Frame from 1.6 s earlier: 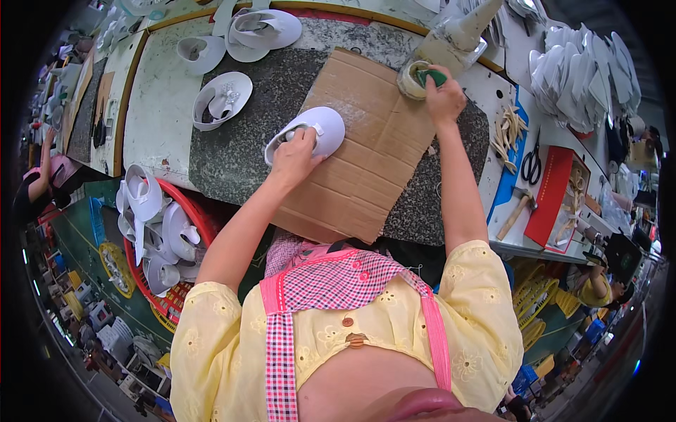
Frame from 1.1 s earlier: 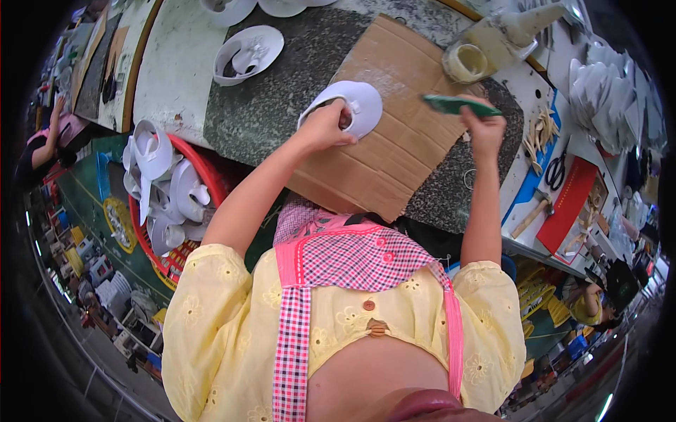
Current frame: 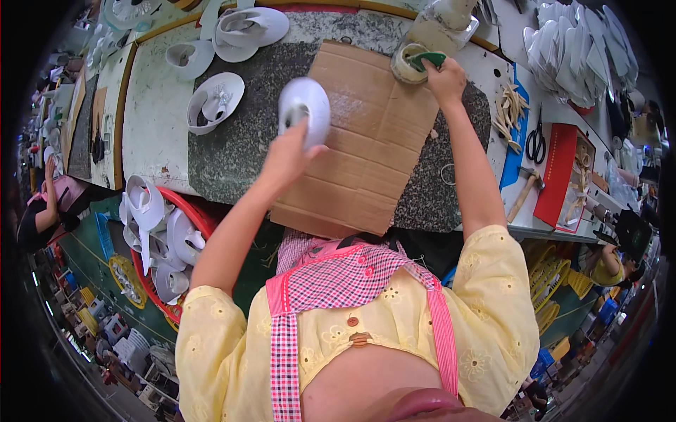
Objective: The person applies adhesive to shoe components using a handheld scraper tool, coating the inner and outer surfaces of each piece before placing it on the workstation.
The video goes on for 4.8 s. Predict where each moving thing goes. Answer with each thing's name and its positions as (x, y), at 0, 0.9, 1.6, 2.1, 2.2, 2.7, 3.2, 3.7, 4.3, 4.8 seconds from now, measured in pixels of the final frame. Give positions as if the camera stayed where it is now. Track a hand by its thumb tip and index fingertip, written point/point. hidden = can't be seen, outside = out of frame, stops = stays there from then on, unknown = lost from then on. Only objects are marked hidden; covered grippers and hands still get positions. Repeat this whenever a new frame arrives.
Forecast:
green glue brush: (427, 61) (356, 146) (449, 56) (385, 105) (374, 125) (368, 105) (395, 104) (445, 78) (356, 162) (415, 87)
white shoe upper: (304, 112) (315, 124) (314, 125) (332, 144) (332, 147) (333, 147) (309, 142) (319, 139) (318, 146) (314, 145)
left hand: (320, 149)/(307, 120) (313, 108)/(321, 121) (305, 172)/(313, 154) (306, 125)/(332, 121) (290, 118)/(335, 123) (249, 113)/(332, 118) (266, 102)/(310, 108) (332, 148)/(333, 127) (288, 105)/(330, 116) (321, 125)/(317, 126)
right hand: (430, 58)/(438, 58) (360, 141)/(360, 139) (447, 57)/(453, 60) (387, 111)/(386, 108) (385, 123)/(384, 118) (378, 112)/(376, 106) (397, 105)/(397, 99) (448, 74)/(451, 78) (365, 153)/(362, 149) (412, 89)/(413, 84)

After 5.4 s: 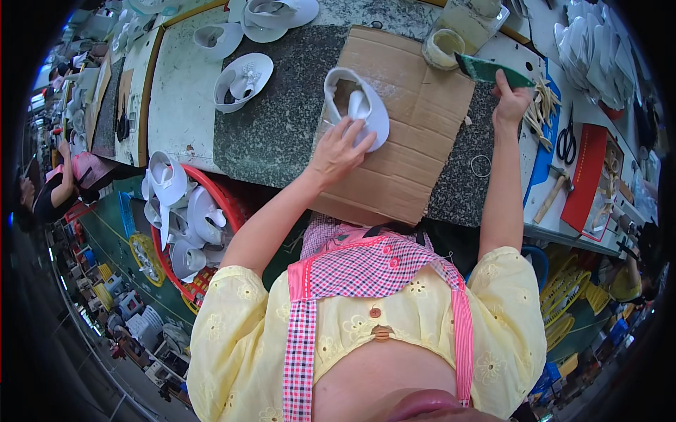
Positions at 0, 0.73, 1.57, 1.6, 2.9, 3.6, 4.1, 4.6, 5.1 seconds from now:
green glue brush: (493, 72) (373, 115) (384, 125) (388, 126) (373, 126) (398, 134) (381, 125) (378, 131) (343, 157)
white shoe upper: (356, 109) (340, 98) (348, 105) (347, 106) (338, 113) (350, 113) (373, 110) (337, 135) (323, 141)
left hand: (360, 151)/(373, 134) (306, 96)/(310, 87) (332, 110)/(328, 93) (327, 106)/(324, 93) (316, 106)/(314, 99) (332, 117)/(332, 103) (360, 116)/(365, 105) (316, 142)/(311, 140) (311, 160)/(309, 159)
right hand: (496, 72)/(498, 73) (383, 103)/(372, 94) (392, 114)/(381, 111) (397, 112)/(386, 111) (382, 110)/(369, 106) (410, 116)/(395, 117) (387, 126)/(380, 117) (377, 138)/(367, 132) (351, 162)/(338, 158)

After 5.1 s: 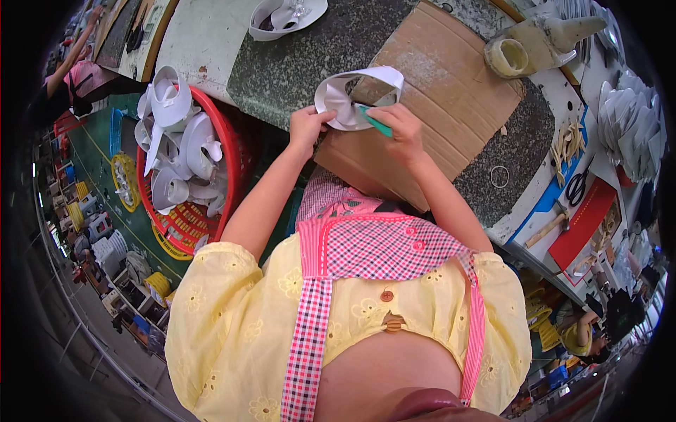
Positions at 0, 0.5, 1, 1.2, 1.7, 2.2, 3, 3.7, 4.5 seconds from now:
green glue brush: (374, 121) (350, 125) (364, 88) (416, 78) (440, 97) (460, 112) (449, 126) (481, 124) (479, 127)
white shoe upper: (357, 98) (357, 97) (359, 95) (380, 83) (444, 78) (422, 60) (147, 138) (156, 134) (156, 134)
left hand: (335, 114)/(332, 113) (335, 116)/(335, 117) (345, 108)/(345, 109) (366, 94)/(358, 93) (461, 61)/(464, 53) (395, 40)/(404, 31) (151, 146)/(147, 155) (425, 120)/(439, 116) (291, 69)/(286, 51)
right hand: (380, 129)/(369, 121) (364, 125)/(352, 119) (371, 93)/(367, 81) (413, 84)/(414, 72) (446, 93)/(441, 77) (465, 115)/(466, 114) (459, 126)/(458, 124) (491, 133)/(488, 124) (488, 132)/(489, 120)

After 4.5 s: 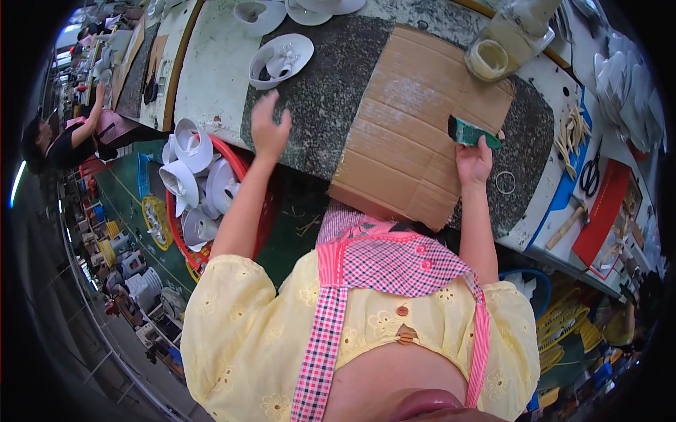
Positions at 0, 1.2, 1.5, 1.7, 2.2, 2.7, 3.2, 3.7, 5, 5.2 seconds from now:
green glue brush: (473, 134) (499, 56) (508, 71) (511, 94) (403, 114) (443, 125) (507, 55) (423, 91) (500, 96) (436, 110)
white shoe upper: (281, 60) (326, 124) (342, 111) (360, 126) (371, 124) (370, 120) (360, 92) (367, 103) (370, 110) (385, 129)
left hand: (287, 114)/(280, 98) (340, 135)/(320, 131) (350, 134)/(341, 121) (369, 144)/(360, 131) (371, 142)/(370, 130) (349, 154)/(355, 138) (388, 133)/(379, 114) (336, 66)/(385, 88) (379, 117)/(377, 107) (355, 85)/(399, 103)
right hand: (482, 137)/(483, 125) (497, 52)/(504, 45) (513, 70)/(513, 60) (514, 91)/(515, 82) (408, 118)/(405, 112) (450, 122)/(448, 115) (510, 54)/(517, 57) (430, 91)/(431, 89) (505, 93)/(505, 93) (449, 102)/(449, 100)

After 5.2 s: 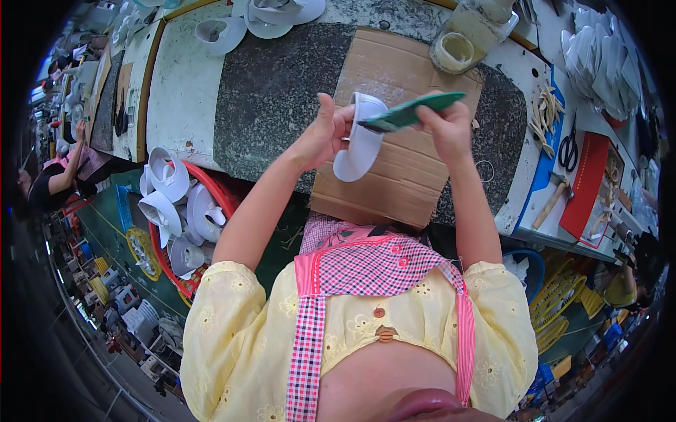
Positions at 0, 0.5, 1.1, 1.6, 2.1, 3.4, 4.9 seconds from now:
green glue brush: (410, 112) (401, 86) (420, 80) (471, 53) (450, 94) (453, 52) (380, 145)
white shoe upper: (360, 136) (354, 136) (352, 136) (350, 122) (353, 118) (328, 119) (360, 121)
left hand: (326, 96)/(371, 109) (284, 105)/(362, 113) (266, 108)/(359, 110) (325, 86)/(351, 95) (363, 122)/(365, 103) (334, 119)/(332, 107) (328, 119)/(321, 114)
right hand: (422, 102)/(422, 101) (413, 87)/(412, 79) (418, 86)/(415, 77) (465, 55)/(469, 53) (458, 90)/(459, 91) (461, 56)/(460, 53) (396, 133)/(381, 120)

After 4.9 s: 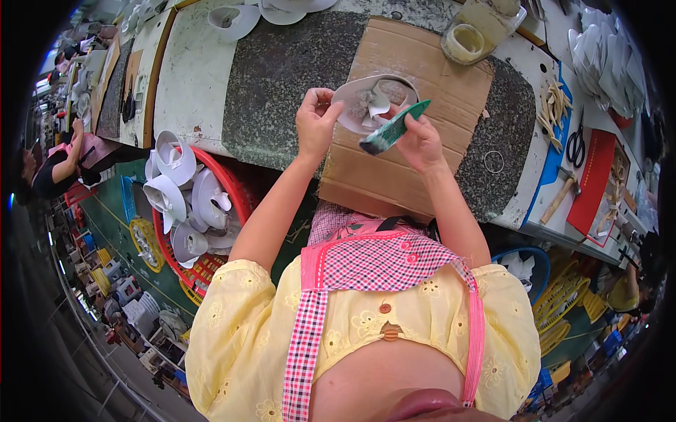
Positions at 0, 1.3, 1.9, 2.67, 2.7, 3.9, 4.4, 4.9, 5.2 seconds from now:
green glue brush: (394, 128) (410, 115) (365, 159) (338, 132) (340, 126) (440, 126) (427, 128) (417, 147) (474, 110)
white shoe upper: (374, 103) (391, 118) (346, 138) (344, 133) (345, 132) (404, 104) (193, 114) stops
white shoe upper: (233, 21) (233, 21) (233, 21) (233, 21) (233, 21) (233, 21) (233, 21) (235, 21) (277, 54)
left hand: (342, 101)/(335, 96) (381, 117)/(378, 109) (325, 154)/(319, 154) (325, 146)/(319, 140) (327, 144)/(321, 137) (393, 82)/(404, 71) (203, 134)/(199, 125) (244, 36)/(235, 26) (298, 74)/(283, 48)
right hand: (410, 116)/(395, 103) (405, 124)/(403, 114) (376, 159)/(366, 154) (349, 129)/(346, 120) (347, 127)/(344, 118) (443, 129)/(443, 122) (439, 124)/(436, 121) (425, 142)/(426, 139) (480, 109)/(482, 109)

